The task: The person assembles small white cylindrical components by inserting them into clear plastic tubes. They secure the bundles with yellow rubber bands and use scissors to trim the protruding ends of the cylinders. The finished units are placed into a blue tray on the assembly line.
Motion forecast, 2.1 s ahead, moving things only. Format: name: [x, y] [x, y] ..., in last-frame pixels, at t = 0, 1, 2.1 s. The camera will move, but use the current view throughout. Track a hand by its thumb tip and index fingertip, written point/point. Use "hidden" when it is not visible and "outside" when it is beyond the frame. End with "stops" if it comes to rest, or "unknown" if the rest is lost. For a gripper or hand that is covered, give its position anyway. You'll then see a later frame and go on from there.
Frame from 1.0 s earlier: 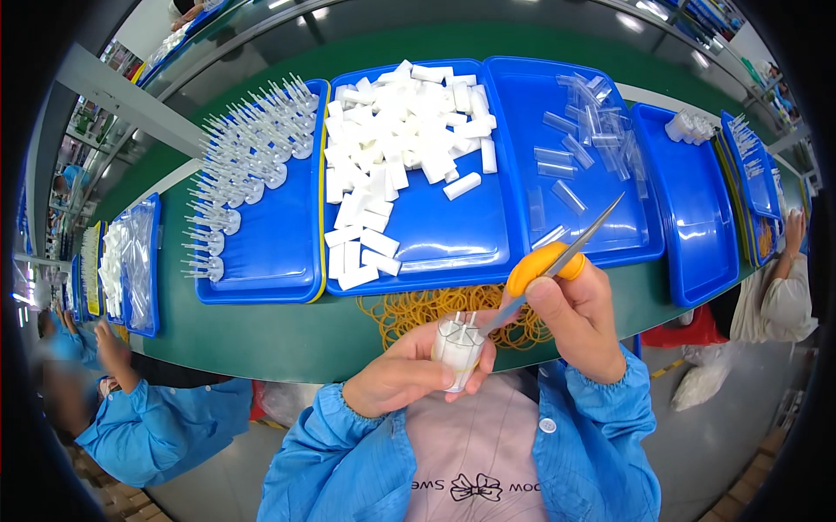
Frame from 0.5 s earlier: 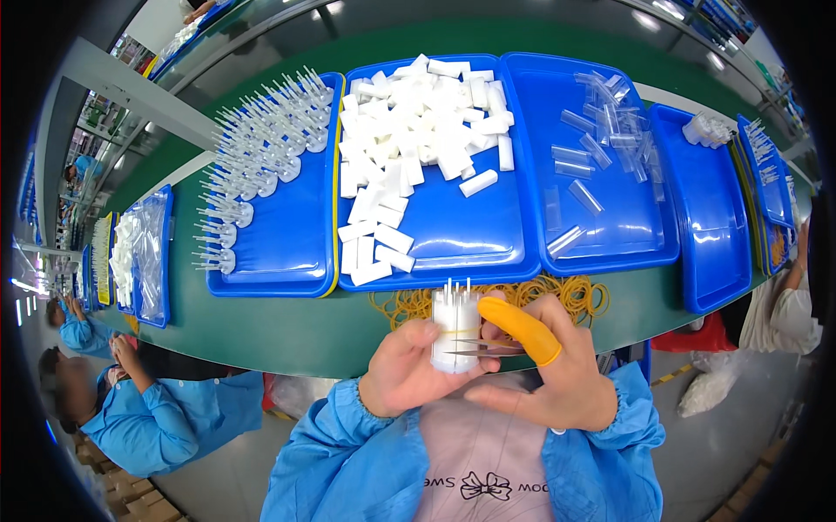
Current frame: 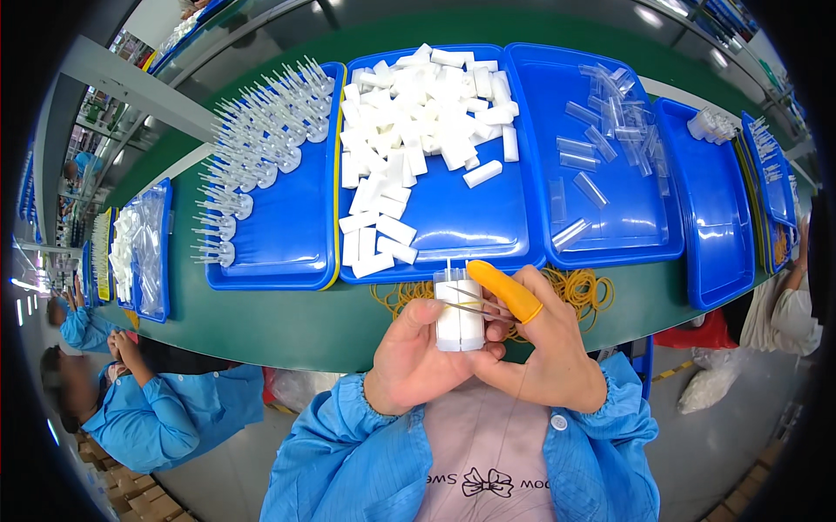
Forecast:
white cylinder bundle with yellow rubber band: [458, 313] [456, 301] [483, 343]
metal tweezers: [503, 313] [504, 308] [579, 263]
left hand: [429, 300]/[490, 289] [436, 295]/[480, 273] [507, 377]/[509, 303]
right hand: [481, 350]/[480, 264] [489, 335]/[480, 262] [567, 260]/[547, 259]

